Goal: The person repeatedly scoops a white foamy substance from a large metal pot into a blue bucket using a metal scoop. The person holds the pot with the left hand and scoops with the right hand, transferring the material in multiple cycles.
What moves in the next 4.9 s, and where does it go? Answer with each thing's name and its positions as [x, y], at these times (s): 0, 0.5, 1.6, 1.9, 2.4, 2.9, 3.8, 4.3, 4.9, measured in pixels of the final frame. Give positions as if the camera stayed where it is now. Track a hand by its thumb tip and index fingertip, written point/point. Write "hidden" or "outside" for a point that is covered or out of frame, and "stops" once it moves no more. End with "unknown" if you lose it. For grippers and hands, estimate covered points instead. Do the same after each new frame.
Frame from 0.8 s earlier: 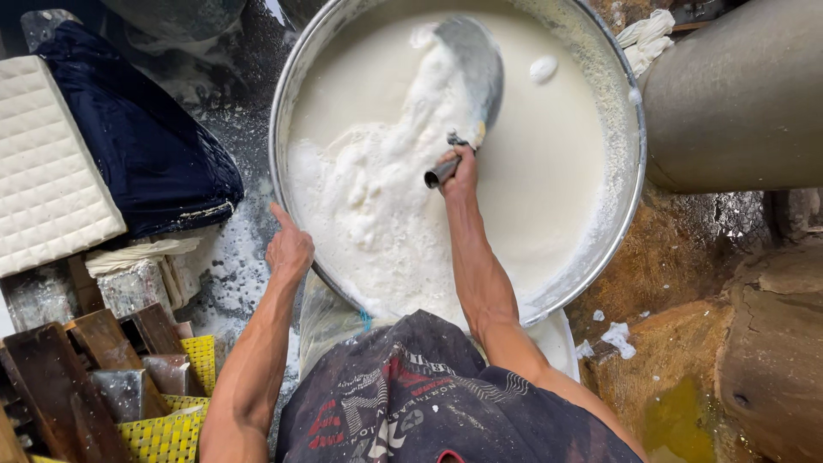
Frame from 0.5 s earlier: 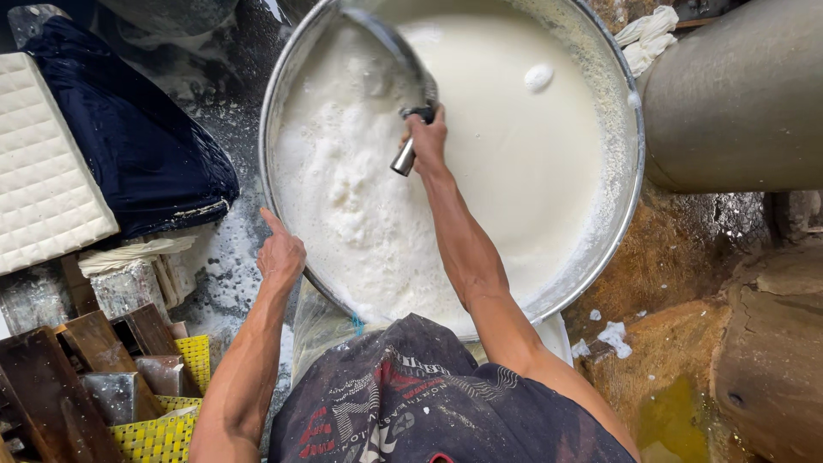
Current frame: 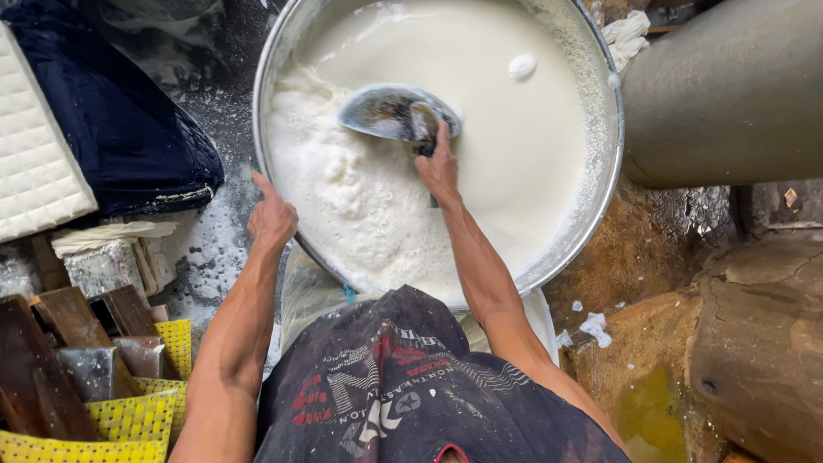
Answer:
metal scoop with short handle: [404, 117] [494, 190] [452, 53] [395, 39] [429, 112] [510, 170] [469, 81] [372, 31] [410, 134]
left hand: [288, 205]/[247, 173] [293, 199]/[253, 164] [285, 212]/[246, 180] [280, 216]/[241, 184] [285, 202]/[245, 168] [289, 187]/[248, 155] [284, 195]/[246, 162] [280, 197]/[243, 162] [286, 187]/[248, 152]
right hand: [420, 159]/[445, 115] [497, 238]/[530, 212] [448, 105]/[452, 102] [415, 83]/[427, 53] [448, 146]/[467, 106] [518, 212]/[539, 190] [460, 133]/[460, 142] [391, 72]/[403, 45] [432, 168]/[450, 124]

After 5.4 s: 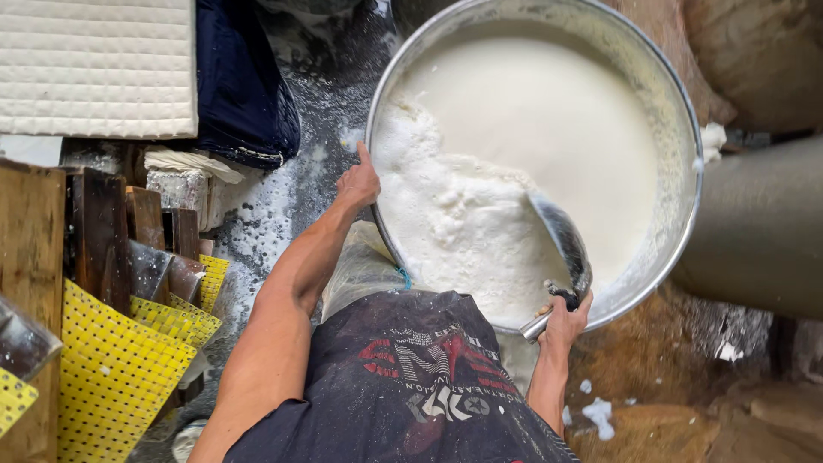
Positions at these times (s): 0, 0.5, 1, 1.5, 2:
metal scoop with short handle: [563, 250] [561, 227] [545, 97] [483, 133] [549, 204]
left hand: [372, 181]/[353, 138] [368, 187]/[345, 148] [361, 193]/[337, 154] [360, 192]/[337, 153] [371, 181]/[348, 139]
right hand: [552, 298]/[581, 282] [529, 276]/[528, 285] [525, 146]/[531, 146] [498, 174]/[525, 139] [553, 244]/[582, 217]

